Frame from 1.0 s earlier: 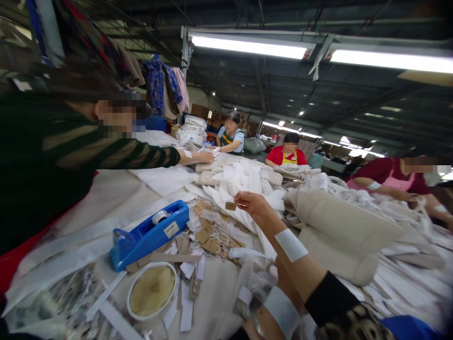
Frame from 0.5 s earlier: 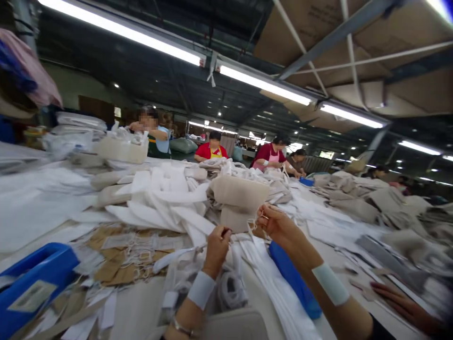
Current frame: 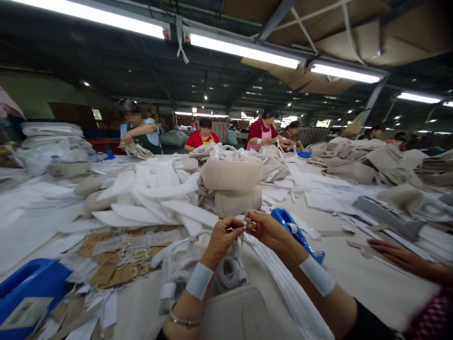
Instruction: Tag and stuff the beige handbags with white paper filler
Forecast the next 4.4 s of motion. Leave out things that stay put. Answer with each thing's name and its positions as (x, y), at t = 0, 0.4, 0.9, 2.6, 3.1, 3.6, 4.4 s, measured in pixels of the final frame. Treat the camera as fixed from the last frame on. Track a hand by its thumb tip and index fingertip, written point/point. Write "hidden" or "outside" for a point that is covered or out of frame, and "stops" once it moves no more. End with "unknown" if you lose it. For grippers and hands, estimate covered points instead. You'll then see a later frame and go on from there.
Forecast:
brown hang tag with string: (241, 234) (240, 238) (241, 228) hidden hidden (212, 235) (214, 232)
left hand: (246, 229)/(243, 228) (240, 223)/(237, 228) (239, 220)/(236, 224) (208, 245)/(212, 239) (209, 243)/(211, 239) (210, 235)/(206, 232) (199, 232)/(194, 229)
right hand: (248, 213)/(248, 218) (250, 227)/(250, 226) (253, 236)/(241, 215) (210, 229)/(212, 231) unknown

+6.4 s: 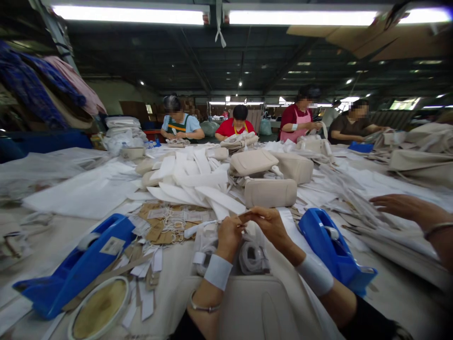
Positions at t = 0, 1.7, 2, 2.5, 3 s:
translucent white paper strip: hidden hidden (313, 269) (296, 286) (316, 295)
left hand: (242, 226)/(246, 225) (236, 231)/(240, 237) (235, 227)/(239, 233) (264, 235)/(268, 219) (265, 242)/(255, 241)

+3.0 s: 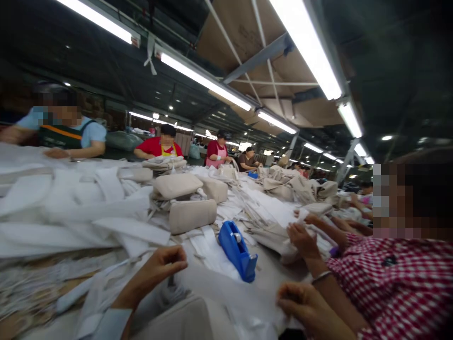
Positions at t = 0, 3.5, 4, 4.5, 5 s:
left hand: (189, 262)/(181, 266) (144, 262)/(151, 259) (147, 255)/(143, 258) (143, 268)/(150, 256) (135, 265)/(148, 248)

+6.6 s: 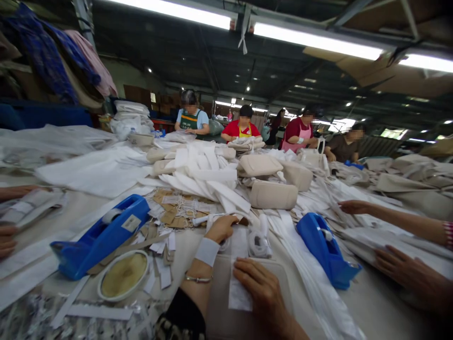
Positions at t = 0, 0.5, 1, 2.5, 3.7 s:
translucent white paper strip: (240, 264) (243, 248) (240, 251) (240, 262) (238, 280)
left hand: (229, 231)/(242, 225) (235, 223)/(237, 220) (231, 223)/(239, 220) (234, 294)/(250, 286) (238, 307)/(249, 292)
right hand: (248, 279)/(231, 273) (252, 258)/(237, 254) (249, 269)/(234, 267) (248, 323)/(233, 306) (257, 320)/(250, 332)

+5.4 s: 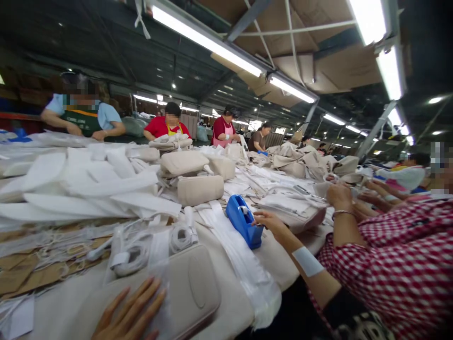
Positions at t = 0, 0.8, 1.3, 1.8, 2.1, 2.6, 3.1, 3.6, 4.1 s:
beige handbag with wrapped handles: (152, 288) (152, 288) (152, 288) (152, 288) (152, 288) (152, 288) (155, 304) (164, 308) (185, 304)
translucent white paper strip: (160, 269) (158, 276) (157, 282) (151, 305) (153, 304) (158, 284) (154, 289) (156, 296) hidden
right hand: (254, 217)/(252, 216) (265, 238)/(264, 243) (217, 253)/(221, 264) (149, 278)/(153, 276) (143, 277)/(148, 280) (157, 262)/(159, 242) (185, 248)/(200, 221) (192, 265)/(200, 241) (215, 304)/(215, 267)

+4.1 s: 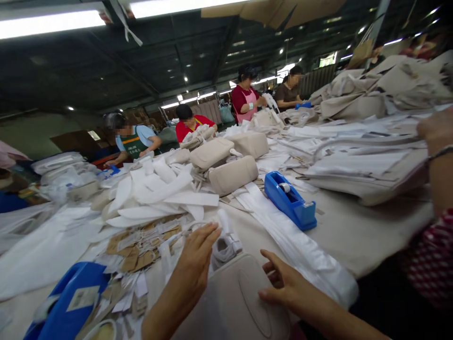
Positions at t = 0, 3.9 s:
beige handbag with wrapped handles: (226, 297) (229, 276)
left hand: (208, 251)/(221, 233) (236, 244)/(241, 252)
right hand: (262, 294)/(260, 253) (268, 255)/(246, 231)

